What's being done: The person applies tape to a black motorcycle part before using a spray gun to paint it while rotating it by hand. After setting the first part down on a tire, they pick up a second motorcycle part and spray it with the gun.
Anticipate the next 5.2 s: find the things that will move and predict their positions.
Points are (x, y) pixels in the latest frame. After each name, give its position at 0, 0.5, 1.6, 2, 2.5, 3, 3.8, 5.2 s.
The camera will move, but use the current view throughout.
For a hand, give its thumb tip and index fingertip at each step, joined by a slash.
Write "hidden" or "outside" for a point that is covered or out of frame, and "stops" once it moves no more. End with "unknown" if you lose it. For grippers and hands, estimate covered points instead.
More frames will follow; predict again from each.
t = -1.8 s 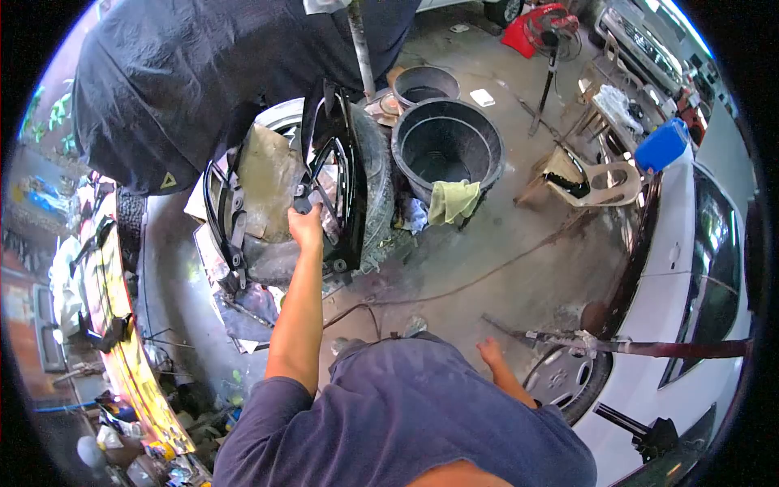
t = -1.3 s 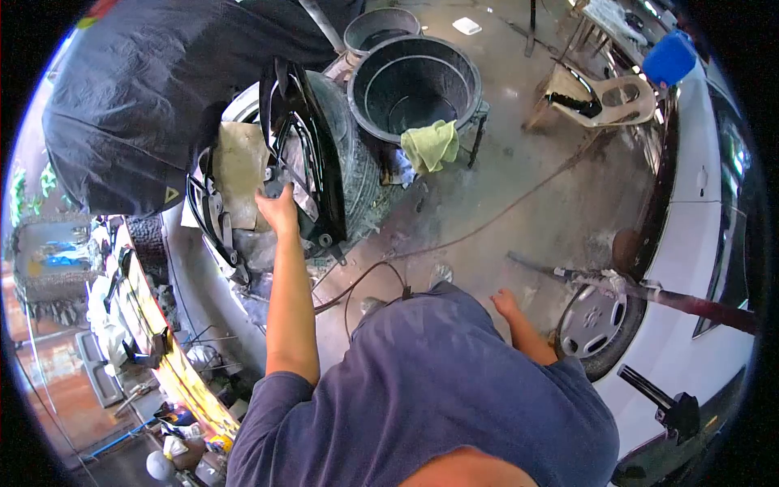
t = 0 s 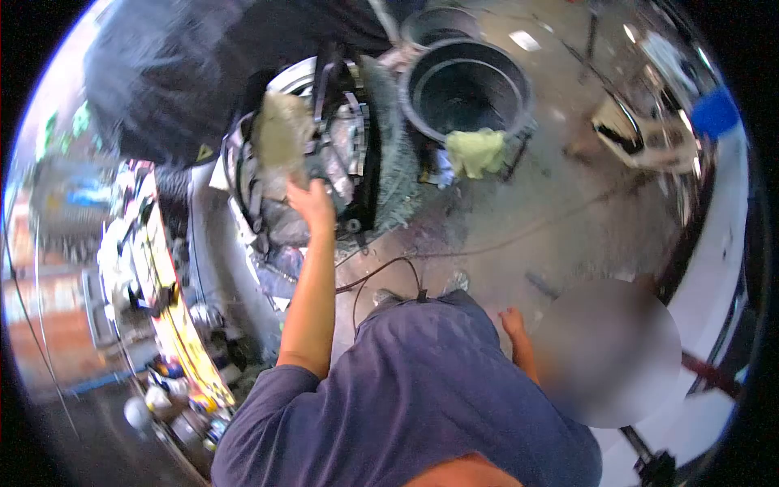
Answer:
glossy black motorcycle fairing: (239, 164) (234, 177) (174, 232) (152, 339) (180, 320) (205, 316) (217, 358) (232, 381)
metal paint spray gun: (259, 257) (259, 257) (259, 257) (259, 257) (255, 255) (237, 313) (220, 401) (233, 413)
left hand: (314, 181)/(288, 175) (253, 175)/(244, 177) (193, 246)/(195, 238) (221, 382)/(217, 380) (223, 388)/(222, 386) (229, 381)/(226, 378) (245, 395)/(245, 394) (255, 414)/(254, 410)
right hand: (497, 312)/(507, 307) (483, 309)/(494, 303) (433, 359)/(442, 360) (336, 332)/(343, 320) (262, 274)/(272, 267) (248, 328)/(258, 328) (232, 411)/(239, 400) (244, 422)/(253, 415)

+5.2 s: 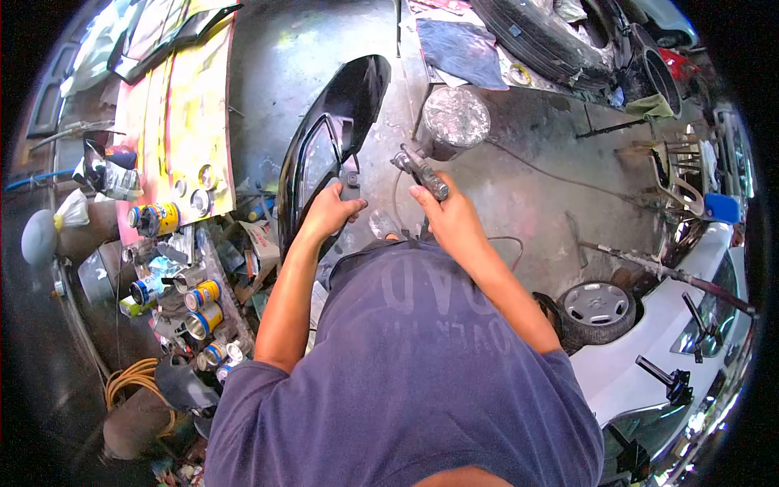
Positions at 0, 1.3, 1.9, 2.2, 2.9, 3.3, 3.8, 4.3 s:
glossy black motorcycle fairing: (329, 131) (311, 169) (298, 196) (304, 190) (314, 186) (322, 181) stops
metal paint spray gun: (436, 149) (356, 146) (239, 212) (251, 202) (272, 188) (291, 136) (349, 100) (449, 117)
left hand: (363, 205)/(353, 201) (352, 229)/(340, 217) (364, 201)/(354, 193) (364, 200)/(355, 193) (362, 199)/(353, 189) (347, 208)/(340, 194) (335, 215)/(331, 200) (318, 210)/(319, 194)
right hand: (416, 191)/(429, 183) (374, 175)/(389, 170) (317, 216)/(332, 211) (322, 210)/(339, 199) (332, 199)/(346, 196) (346, 152)/(363, 178) (345, 142)/(356, 156) (425, 147)/(429, 160)

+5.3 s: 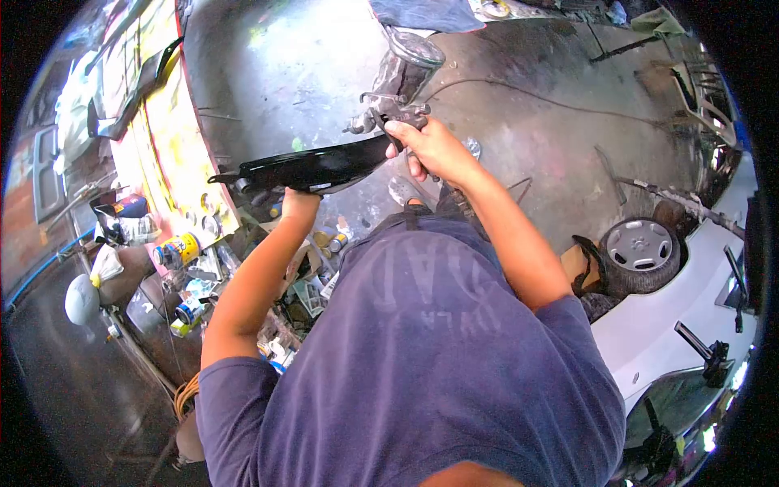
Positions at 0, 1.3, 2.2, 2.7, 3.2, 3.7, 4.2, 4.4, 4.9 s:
glossy black motorcycle fairing: (310, 167) (326, 158) (342, 150) (348, 131) (347, 135) (364, 138) (373, 129) (378, 125) (380, 133)
metal paint spray gun: (397, 97) (512, 123) (529, 127) (532, 142) (512, 156) (499, 148) (458, 155) (451, 167) (487, 146)
left hand: (322, 186)/(318, 167) (268, 219)/(281, 195) (277, 240)/(274, 217) (239, 231)/(235, 225) (243, 224)/(242, 221) (290, 216)/(288, 218) (352, 194)/(342, 195) (361, 194)/(347, 193) (348, 222)/(332, 212)
right hand: (390, 126)/(395, 148) (497, 132)/(494, 141) (513, 142)/(505, 153) (515, 154)/(509, 163) (497, 176)/(492, 188) (477, 163)/(481, 166) (443, 187)/(452, 183) (436, 207)/(441, 195) (470, 178)/(471, 178)

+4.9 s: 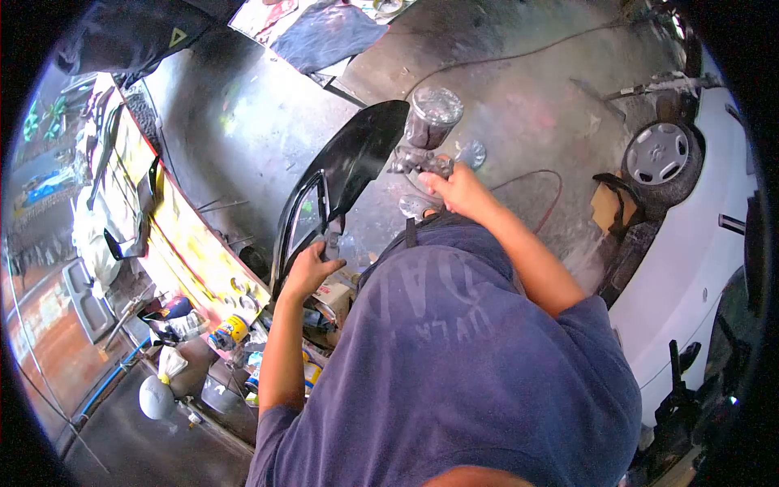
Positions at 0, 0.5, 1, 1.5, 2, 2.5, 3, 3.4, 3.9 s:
glossy black motorcycle fairing: (337, 174) (334, 194) (337, 191) (324, 186) (332, 196) (329, 202) (326, 192) (331, 196) (331, 198)
metal paint spray gun: (426, 140) (484, 102) (463, 115) (402, 174) (458, 113) (467, 105) (413, 154) (454, 109) (452, 116)
left hand: (342, 262)/(328, 259) (313, 306)/(303, 294) (332, 285)/(316, 277) (346, 261)/(329, 253) (333, 287)/(318, 279) (333, 286)/(318, 279) (344, 264)/(331, 256) (345, 268)/(331, 259) (352, 255)/(345, 245)
right hand: (423, 178)/(429, 176) (471, 122)/(477, 130) (450, 145)/(459, 152) (406, 218)/(412, 214) (449, 145)/(458, 149) (454, 133)/(462, 141) (413, 199)/(419, 198) (444, 140)/(454, 146) (440, 148)/(450, 157)

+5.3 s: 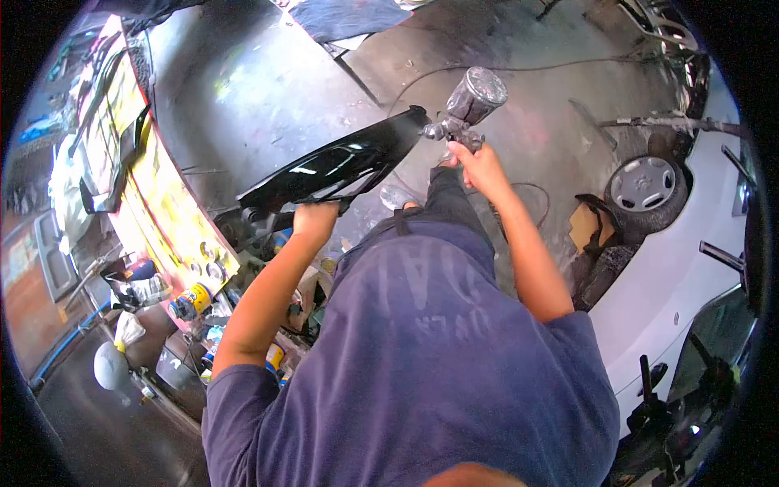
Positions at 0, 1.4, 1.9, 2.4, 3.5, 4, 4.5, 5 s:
glossy black motorcycle fairing: (337, 167) (312, 162) (310, 171) (341, 150) outside hidden hidden hidden
metal paint spray gun: (463, 114) (367, 105) (435, 79) (576, 155) (573, 123) (578, 111) hidden hidden
left hand: (327, 212)/(336, 199) (338, 186)/(345, 171) (311, 204)/(319, 189) (289, 254)/(276, 240) (272, 194)/(263, 177) outside unknown
right hand: (451, 148)/(457, 158) (354, 148)/(369, 156) (420, 113)/(415, 122) (553, 159)/(545, 166) (553, 122)/(551, 128) (560, 116)/(558, 124) unknown

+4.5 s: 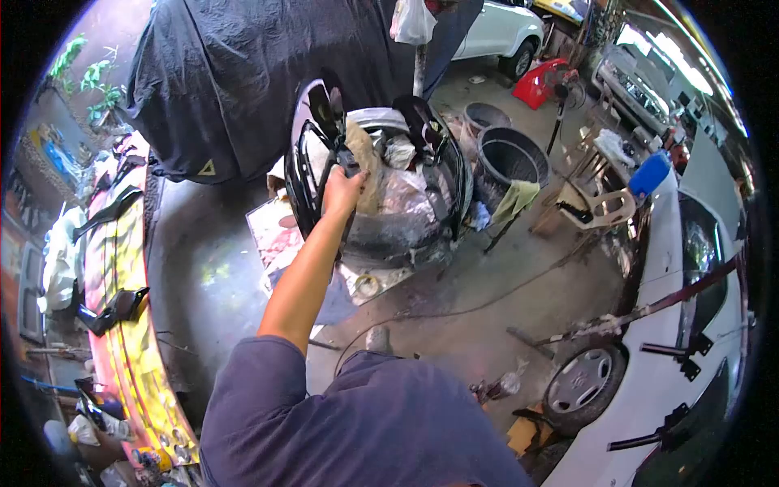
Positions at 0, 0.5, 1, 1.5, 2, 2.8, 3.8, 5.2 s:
glossy black motorcycle fairing: (309, 152) (331, 157) (341, 155) (343, 157) (342, 158) (340, 157) (343, 165) (343, 201)
left hand: (366, 174)/(354, 178) (381, 172)/(367, 174) (391, 166)/(377, 169) (394, 167)/(379, 170) (389, 164)/(373, 167) (387, 163)/(372, 168) (386, 165)/(378, 167) (404, 406)/(404, 398)

